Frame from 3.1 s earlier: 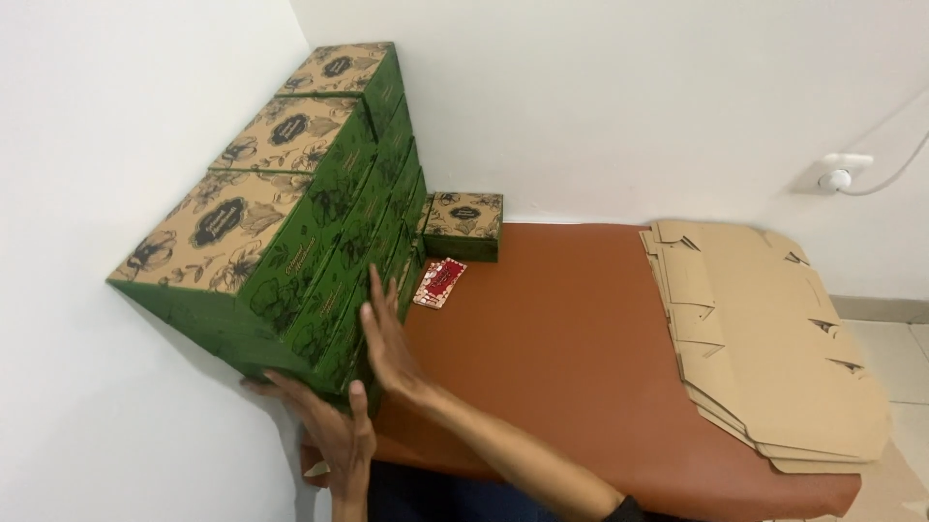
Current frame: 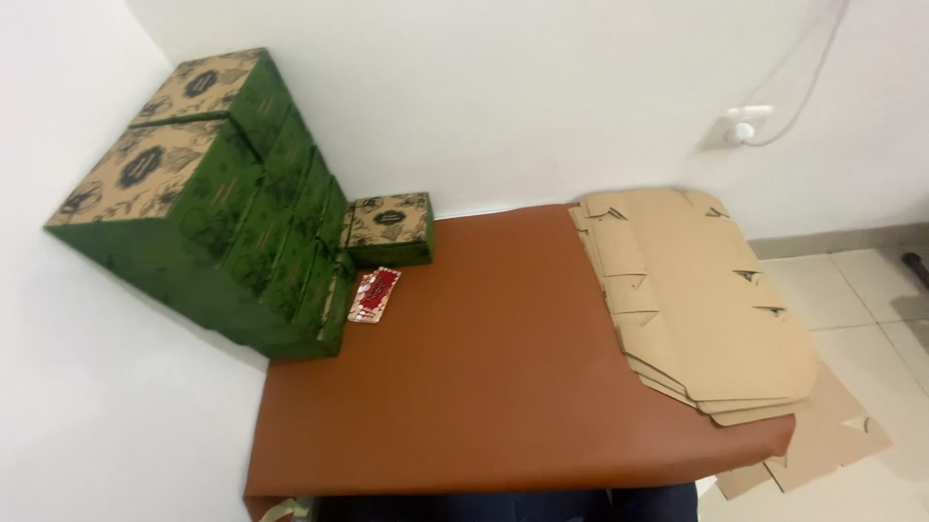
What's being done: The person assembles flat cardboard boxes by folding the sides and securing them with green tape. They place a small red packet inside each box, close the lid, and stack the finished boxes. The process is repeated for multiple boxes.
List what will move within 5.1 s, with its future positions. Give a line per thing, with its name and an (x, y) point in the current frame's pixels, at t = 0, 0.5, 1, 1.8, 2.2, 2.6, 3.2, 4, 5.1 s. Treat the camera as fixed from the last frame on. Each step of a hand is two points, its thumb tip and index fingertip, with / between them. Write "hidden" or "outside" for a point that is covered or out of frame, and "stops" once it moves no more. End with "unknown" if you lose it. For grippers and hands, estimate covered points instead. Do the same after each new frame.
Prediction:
cardboard box blank with green floral print: (694, 293) (694, 293) (694, 293) (694, 285) (690, 278) (688, 259) (529, 293) (523, 297) (512, 298)

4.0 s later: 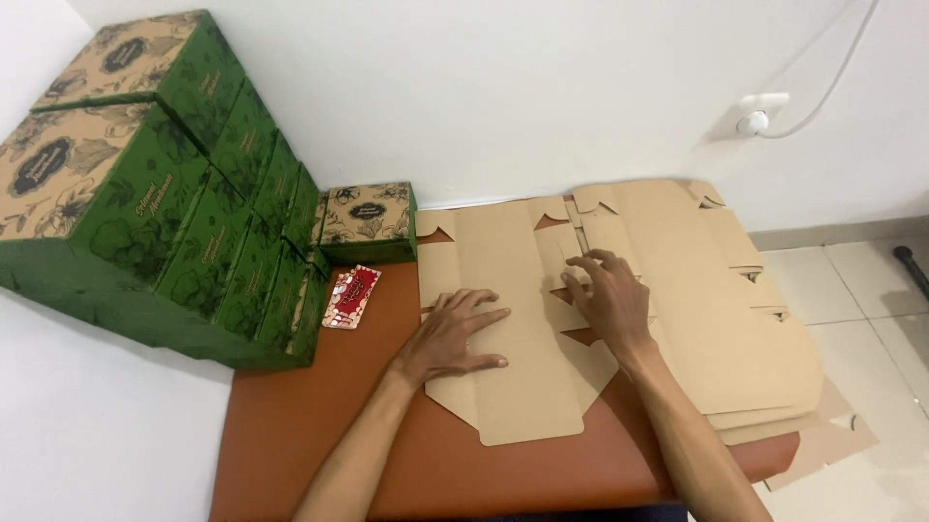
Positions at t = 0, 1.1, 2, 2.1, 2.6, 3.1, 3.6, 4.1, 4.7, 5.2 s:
left hand: (509, 364)/(507, 315) (499, 367)/(500, 317) (423, 365)/(475, 308) (428, 377)/(471, 309) (427, 369)/(464, 302) (491, 349)/(495, 314) (515, 376)/(521, 307) (528, 372)/(526, 314) (467, 376)/(477, 372) (475, 357)/(468, 362)
right hand: (564, 278)/(570, 265) (554, 361)/(568, 322) (516, 363)/(544, 364) (517, 350)/(553, 359) (524, 340)/(553, 351) (523, 343)/(545, 355) (549, 394)/(536, 367) (532, 397)/(517, 353) (563, 362)/(578, 358) (556, 460)/(496, 375)

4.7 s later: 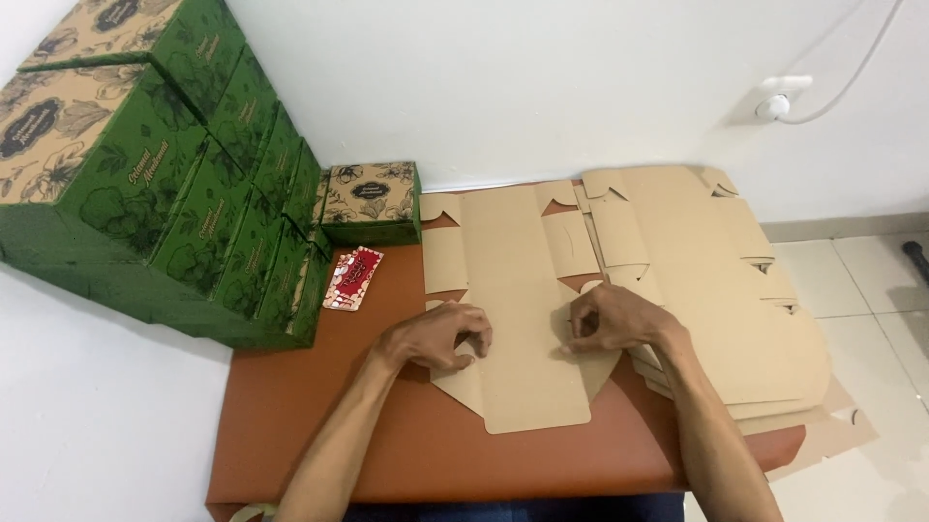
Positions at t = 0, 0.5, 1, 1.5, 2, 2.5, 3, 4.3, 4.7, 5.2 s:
left hand: (470, 361)/(480, 358) (478, 343)/(471, 348) (504, 396)/(480, 349) (505, 411)/(494, 344) (504, 410)/(495, 345) (472, 332)/(457, 302) (457, 332)/(451, 297) (457, 282)/(453, 274) (450, 277)/(455, 291) (506, 324)/(506, 315)
right hand: (568, 350)/(583, 346) (559, 448)/(500, 362) (548, 405)/(523, 361) (529, 409)/(519, 361) (527, 414)/(516, 352) (576, 292)/(577, 283) (578, 288)/(584, 274) (538, 307)/(533, 303) (533, 311)/(531, 305) (530, 307)/(530, 301)

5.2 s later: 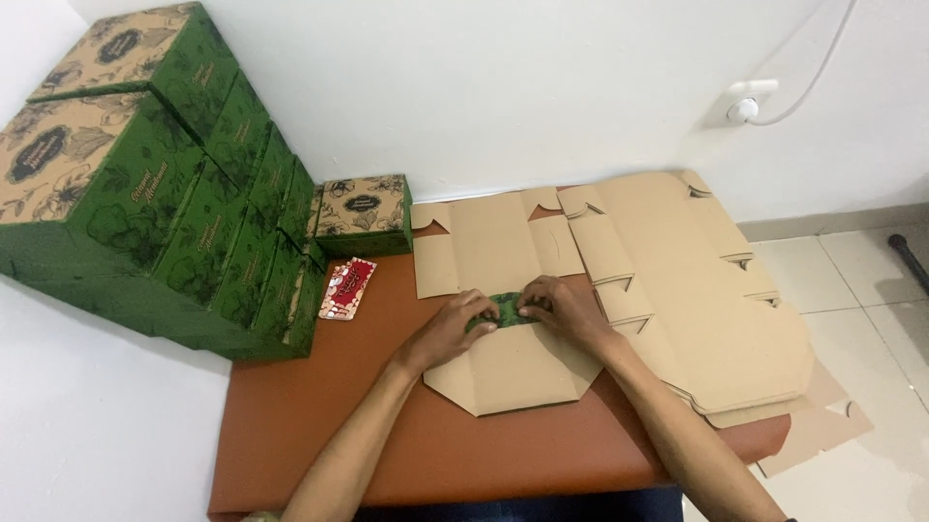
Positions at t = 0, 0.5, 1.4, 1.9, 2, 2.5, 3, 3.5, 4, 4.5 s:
cardboard box blank with green floral print: (505, 299) (505, 300) (504, 295) (500, 295) (497, 297) (518, 272) (497, 275) stops
left hand: (496, 327)/(496, 318) (495, 330)/(497, 284) (502, 414)/(493, 400) (481, 340)/(479, 337) (456, 346)/(469, 321) (454, 326)/(455, 307) (443, 289)/(435, 267) (451, 294)/(458, 263) (488, 303)/(486, 272) (498, 315)/(488, 273)
right hand: (519, 310)/(519, 305) (511, 330)/(506, 288) (551, 316)/(545, 312) (566, 360)/(543, 336) (564, 337)/(550, 333) (582, 265)/(583, 262) (548, 269)/(568, 235) (510, 286)/(541, 258) (503, 297)/(508, 262) (495, 310)/(507, 261)

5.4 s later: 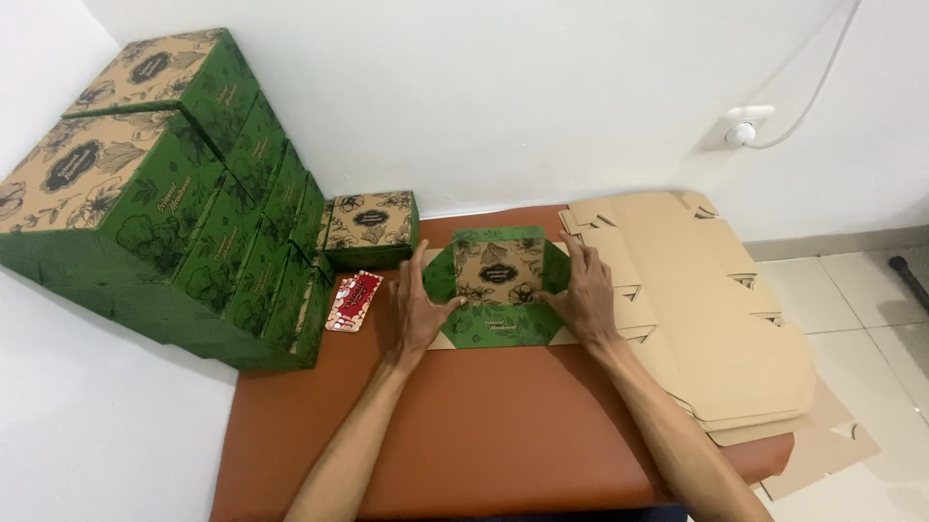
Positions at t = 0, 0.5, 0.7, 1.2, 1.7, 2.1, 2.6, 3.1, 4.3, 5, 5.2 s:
cardboard box blank with green floral print: (499, 293) (502, 291) (503, 300) (505, 299) (504, 310) (495, 355) (487, 349) (495, 343) (501, 314) (505, 306) (505, 303)
left hand: (467, 299)/(428, 242) (448, 322)/(468, 310) (432, 347)/(471, 323) (503, 334)/(508, 293) (506, 347)/(503, 301) (451, 395)/(491, 355) (487, 378)/(481, 336) (459, 360)/(499, 321) (444, 286)/(461, 266) (485, 344)/(489, 307) (489, 349)/(486, 312)
right hand: (538, 293)/(563, 232) (566, 334)/(528, 304) (571, 345)/(523, 314) (511, 312)/(512, 304) (500, 321)/(502, 306) (508, 319)/(499, 303) (519, 318)/(540, 321) (521, 380)/(544, 381) (540, 340)/(537, 316) (558, 307)/(553, 290) (546, 351)/(540, 332)

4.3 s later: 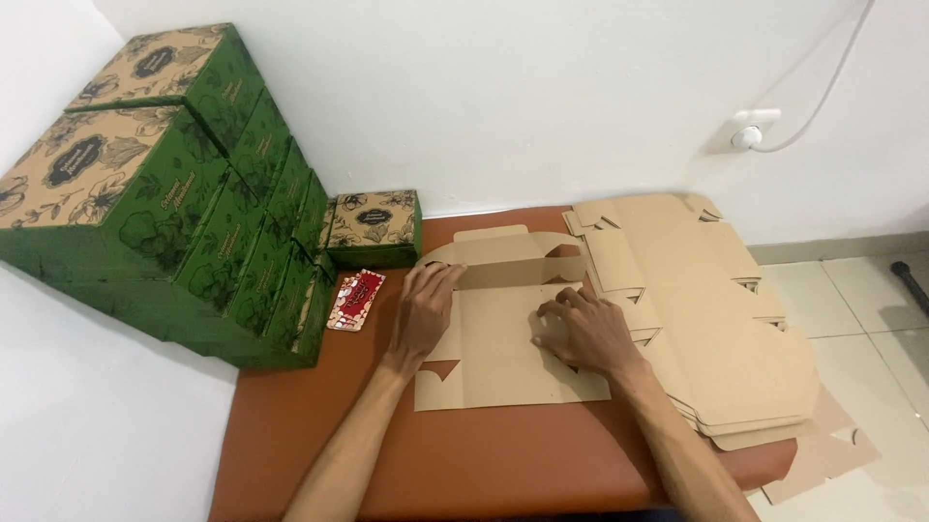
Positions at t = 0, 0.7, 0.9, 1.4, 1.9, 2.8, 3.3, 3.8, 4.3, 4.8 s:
cardboard box blank with green floral print: (505, 316) (509, 307) (509, 305) (503, 294) (504, 277) (503, 276) (504, 274) (507, 289) stops
left hand: (447, 286)/(466, 266) (489, 345)/(493, 308) (492, 351)/(489, 313) (491, 377)/(490, 348) (454, 320)/(464, 312) (498, 327)/(500, 293) (493, 322)/(499, 290) (516, 367)/(503, 357) (491, 372)/(505, 352) (454, 326)/(464, 318)
right hand: (544, 343)/(541, 318) (562, 310)/(557, 292) (550, 354)/(544, 334) (533, 358)/(532, 347) (547, 312)/(550, 301) (513, 319)/(513, 285) (568, 278)/(575, 277) (588, 300)/(594, 305) (573, 301)/(573, 306) (529, 352)/(532, 344)

